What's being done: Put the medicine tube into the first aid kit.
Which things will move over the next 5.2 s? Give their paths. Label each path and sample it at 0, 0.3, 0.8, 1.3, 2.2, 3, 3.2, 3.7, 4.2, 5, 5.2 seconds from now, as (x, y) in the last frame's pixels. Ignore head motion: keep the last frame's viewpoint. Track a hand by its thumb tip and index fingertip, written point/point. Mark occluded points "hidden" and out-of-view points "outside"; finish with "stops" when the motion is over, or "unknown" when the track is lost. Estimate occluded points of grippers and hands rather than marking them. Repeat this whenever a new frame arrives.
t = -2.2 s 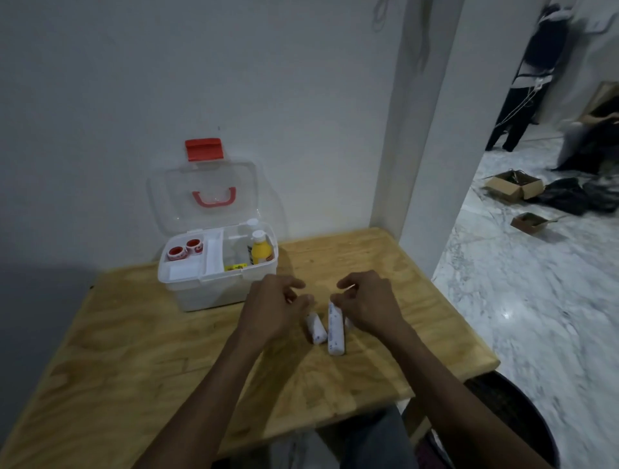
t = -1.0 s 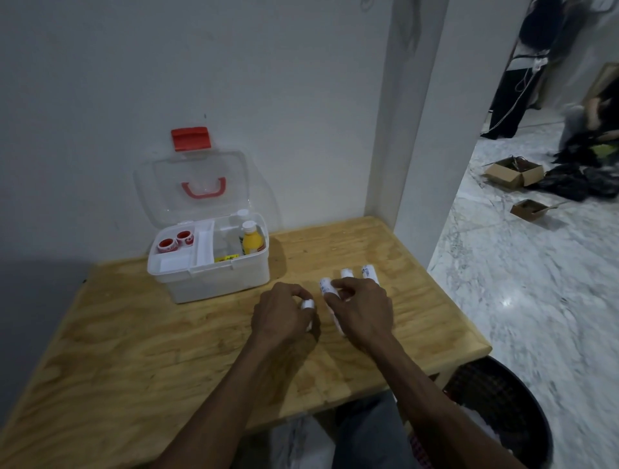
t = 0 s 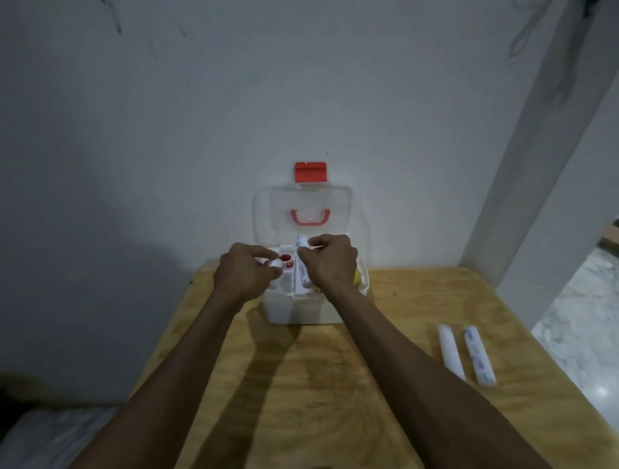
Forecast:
short white bandage roll: (275, 267) (276, 274) (277, 280) stops
white wrapped tube with blue print: (304, 261) (300, 270) (300, 278) (305, 270) stops
white wrapped tube: (451, 352) (451, 352) (451, 352) (451, 352) (451, 352) (451, 346) (444, 327) (353, 267) (340, 266) (346, 283) (346, 283)
white wrapped tube with blue print: (479, 355) (479, 355) (479, 355) (479, 355) (479, 355) (489, 354) (472, 332) (398, 270) (368, 267) (355, 282) (355, 282)
left hand: (286, 268)/(278, 256) (288, 276)/(281, 264) (283, 271)/(276, 266) (286, 268)/(278, 260) (464, 333)/(438, 313) (460, 325)/(453, 313) (448, 307)/(445, 296) (349, 250)/(343, 238) (344, 263)/(341, 250) (342, 277)/(345, 273) (344, 277)/(343, 268)
right hand: (302, 240)/(309, 241) (300, 247)/(309, 245) (302, 259)/(304, 258) (301, 256)/(308, 249) (470, 329)/(479, 321) (478, 324)/(476, 313) (474, 307)/(473, 296) (404, 249)/(408, 240) (367, 254)/(370, 244) (358, 275)/(359, 271) (358, 274)/(358, 268)

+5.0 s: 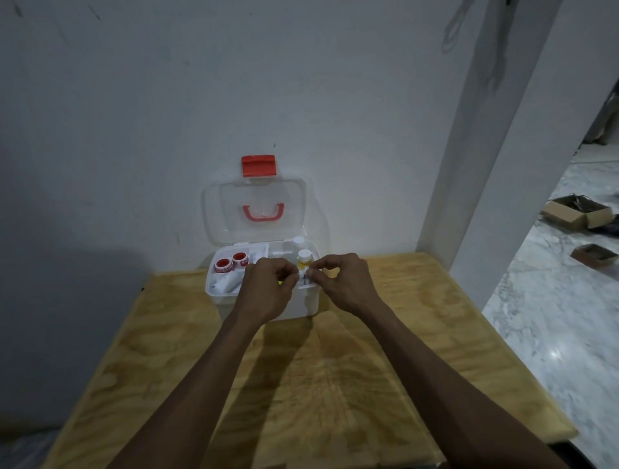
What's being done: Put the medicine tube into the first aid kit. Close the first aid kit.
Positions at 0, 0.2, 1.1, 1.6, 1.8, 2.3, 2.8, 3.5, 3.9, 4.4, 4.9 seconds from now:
first aid kit with clear lid and red latch: (261, 263) (261, 263) (261, 263) (266, 262) (266, 263) (268, 274) (267, 281) (266, 281) (267, 282) (266, 282) (259, 272)
left hand: (295, 272)/(297, 268) (296, 271)/(296, 262) (253, 220)/(242, 207) (215, 181)/(204, 183) (210, 181)/(206, 186) (219, 222)/(204, 220) (233, 263)/(215, 251) (244, 265)/(221, 249) (255, 287)/(227, 255) (252, 287)/(227, 255) (244, 274)/(219, 248)
right hand: (311, 269)/(312, 264) (310, 267)/(311, 261) (307, 213)/(313, 203) (305, 172)/(313, 168) (310, 172)/(307, 176) (309, 212)/(304, 216) (302, 255)/(308, 244) (279, 265)/(293, 246) (270, 286)/(291, 250) (272, 285)/(295, 249) (266, 271)/(287, 239)

